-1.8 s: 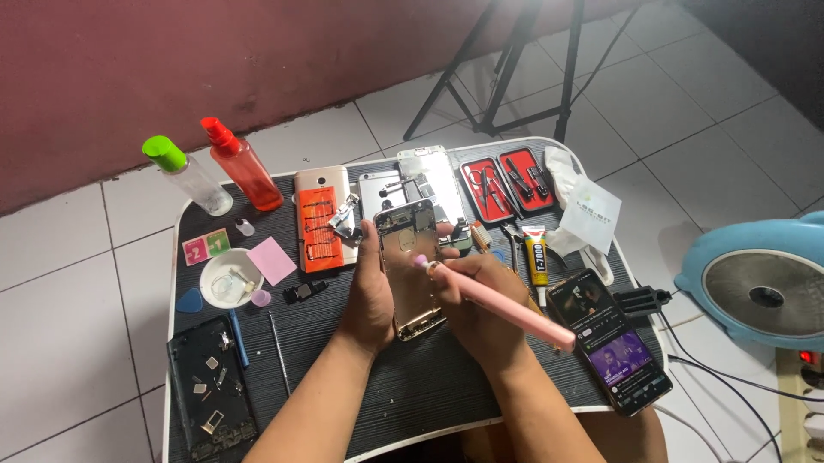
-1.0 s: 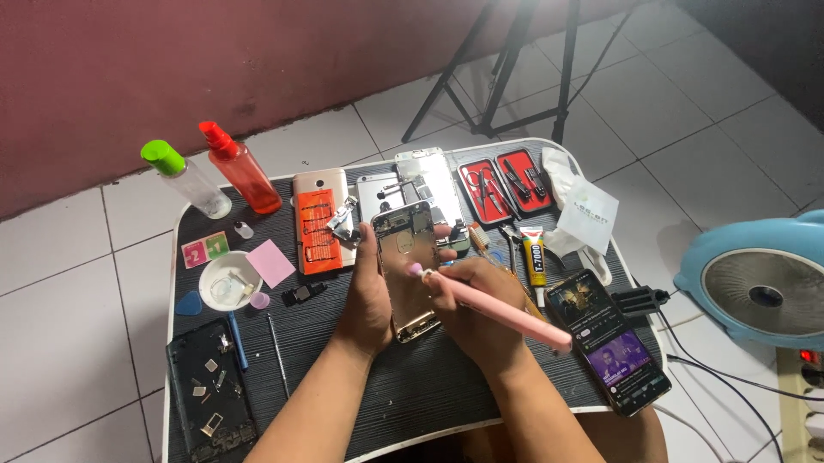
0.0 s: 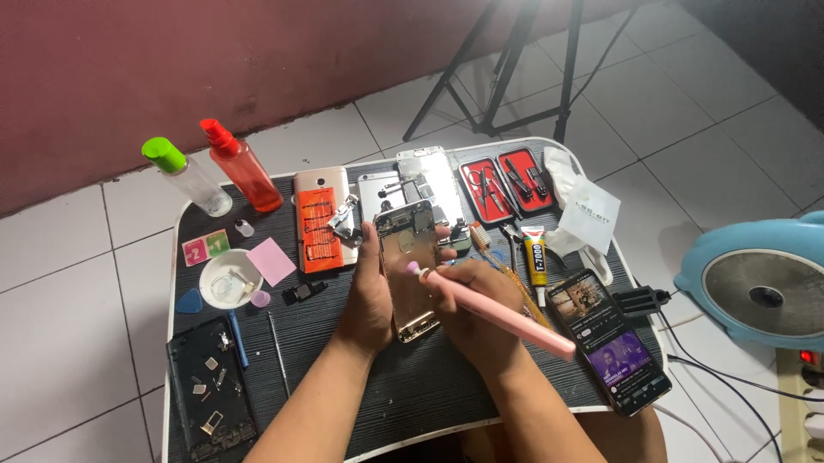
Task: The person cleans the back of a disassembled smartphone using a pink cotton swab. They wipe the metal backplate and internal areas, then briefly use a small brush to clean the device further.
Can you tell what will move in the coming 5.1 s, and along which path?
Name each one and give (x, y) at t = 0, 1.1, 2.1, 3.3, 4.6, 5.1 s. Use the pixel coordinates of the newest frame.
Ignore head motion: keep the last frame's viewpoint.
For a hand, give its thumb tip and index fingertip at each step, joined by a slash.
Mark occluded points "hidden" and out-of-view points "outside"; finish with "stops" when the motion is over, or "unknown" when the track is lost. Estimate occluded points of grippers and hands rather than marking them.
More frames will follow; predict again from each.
gold phone back housing: (409, 271) (410, 269) (413, 273) (418, 344) stops
pink pen-shaped cleaning tool: (493, 310) (478, 319) (484, 318) (571, 307) (458, 308) (453, 321)
left hand: (363, 227)/(449, 233) (361, 225)/(441, 229) (368, 231)/(450, 236) (395, 386)/(361, 300) (406, 391)/(369, 325) (409, 389)/(370, 325)
right hand: (430, 279)/(436, 267) (414, 294)/(419, 276) (426, 297)/(436, 289) (535, 273)/(540, 253) (420, 326)/(429, 317) (408, 331)/(421, 319)

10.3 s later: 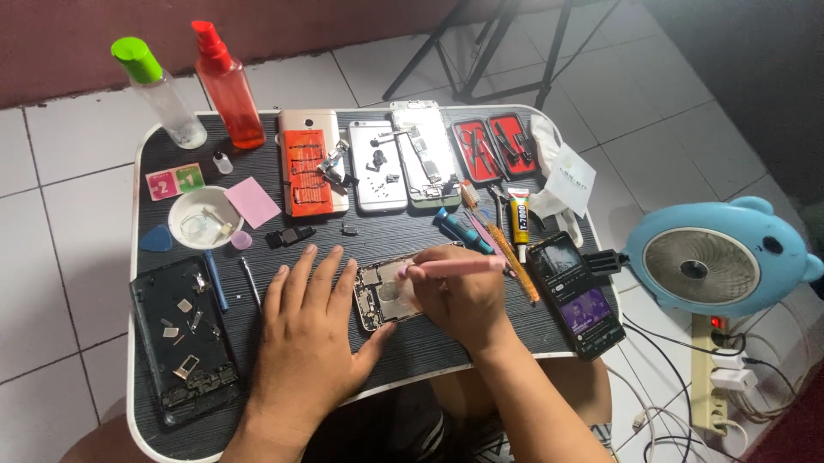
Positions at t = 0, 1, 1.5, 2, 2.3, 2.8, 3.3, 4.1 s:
pink pen-shaped cleaning tool: (453, 268) (458, 262) (455, 260) (457, 262) (456, 264) (459, 265) (459, 266) (497, 310)
left hand: (393, 325)/(351, 262) (390, 325)/(350, 264) (391, 326)/(352, 265) (393, 326)/(351, 264) (391, 325)/(351, 264) (391, 324)/(351, 265) (392, 325)/(352, 265) (407, 334)/(338, 283)
right hand: (412, 272)/(420, 264) (419, 269)/(425, 259) (419, 268)/(421, 260) (422, 272)/(425, 267) (421, 278)/(426, 276) (423, 276)/(430, 275) (425, 277)/(430, 275) (455, 305)/(447, 292)

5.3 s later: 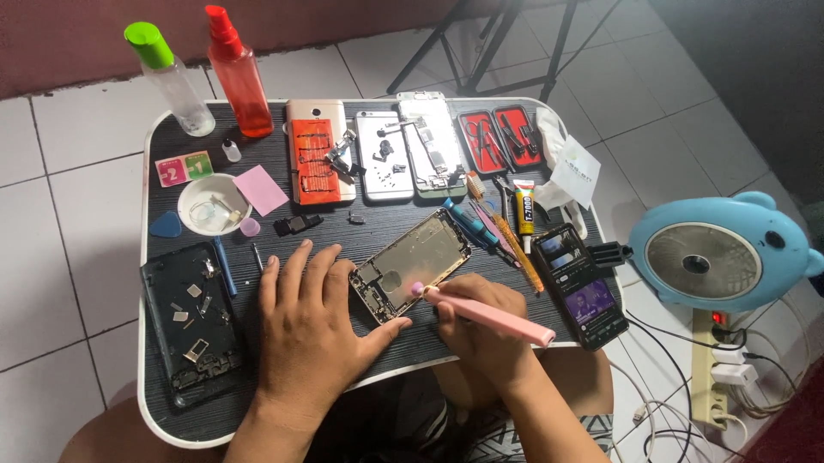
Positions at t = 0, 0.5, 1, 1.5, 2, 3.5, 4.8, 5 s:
pink pen-shaped cleaning tool: (485, 314) (484, 310) (482, 308) (480, 307) (478, 314) (467, 324) (488, 292) (484, 296)
right hand: (438, 305)/(446, 292) (440, 297)/(447, 284) (438, 298)/(444, 284) (439, 298)/(443, 286) (434, 303)/(438, 293) (431, 300)/(442, 272) (448, 288)/(440, 275) (440, 289)/(441, 279)

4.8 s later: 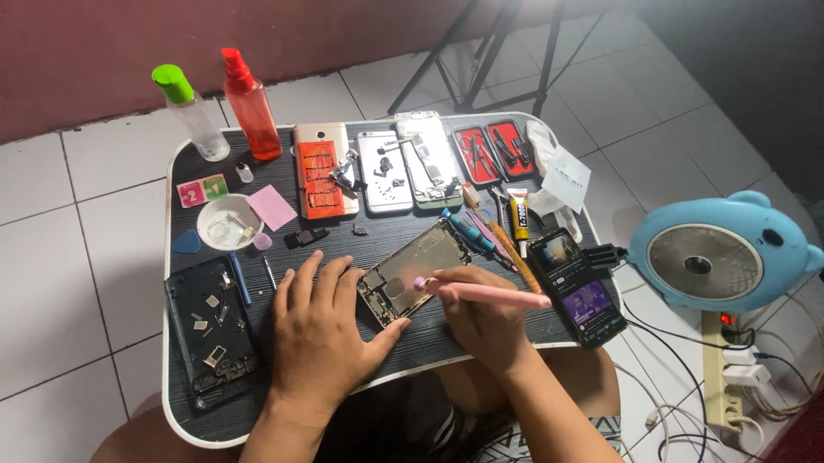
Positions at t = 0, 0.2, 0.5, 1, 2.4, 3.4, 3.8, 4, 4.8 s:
pink pen-shaped cleaning tool: (484, 293) (481, 298) (475, 297) (477, 300) (464, 298) (465, 282) (461, 284) (460, 283) (454, 283)
right hand: (446, 291)/(439, 279) (439, 292)/(440, 284) (434, 292)/(433, 281) (434, 289)/(431, 280) (425, 288)/(422, 277) (423, 275)/(424, 264) (419, 275)/(420, 263) (419, 278)/(421, 266) (412, 280)/(411, 263)

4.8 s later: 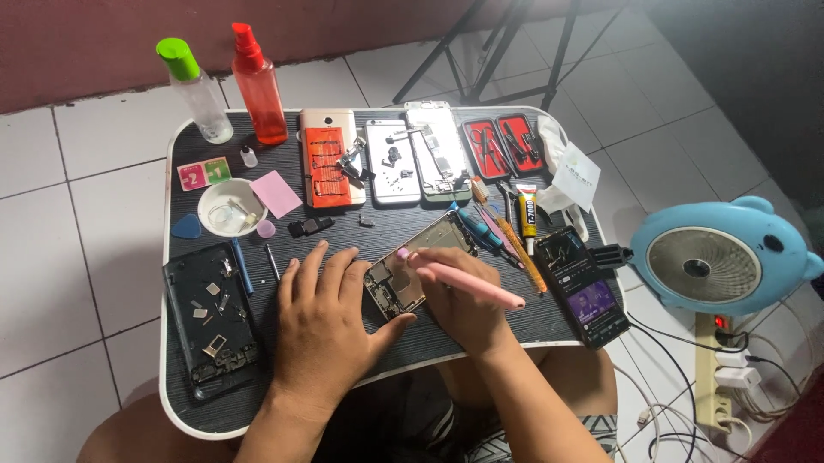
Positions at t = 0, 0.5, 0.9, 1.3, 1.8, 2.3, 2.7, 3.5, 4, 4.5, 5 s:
pink pen-shaped cleaning tool: (462, 279) (463, 275) (474, 261) (518, 243) (530, 336) (350, 387) (363, 381) (409, 395) (402, 394) (404, 397) (402, 400)
orange toothbrush: (510, 235) (510, 235) (510, 235) (510, 235) (510, 235) (510, 235) (498, 217) (456, 378) (493, 408) (484, 414) (475, 421)
left hand: (417, 315)/(365, 267) (416, 315)/(362, 265) (413, 315)/(363, 267) (413, 313)/(361, 259) (445, 330)/(412, 283) (326, 324)/(325, 306) (345, 347)/(362, 339) (427, 399)/(412, 388) (415, 384)/(410, 411) (417, 397)/(398, 429) (418, 411)/(395, 423)
right hand: (420, 274)/(419, 257) (422, 274)/(418, 256) (434, 265)/(430, 255) (492, 237)/(466, 240) (498, 331)/(481, 300) (524, 286)/(498, 257) (502, 225)/(515, 220) (496, 387)/(473, 383) (523, 431)/(510, 410) (516, 414)/(497, 408) (511, 415)/(488, 408)

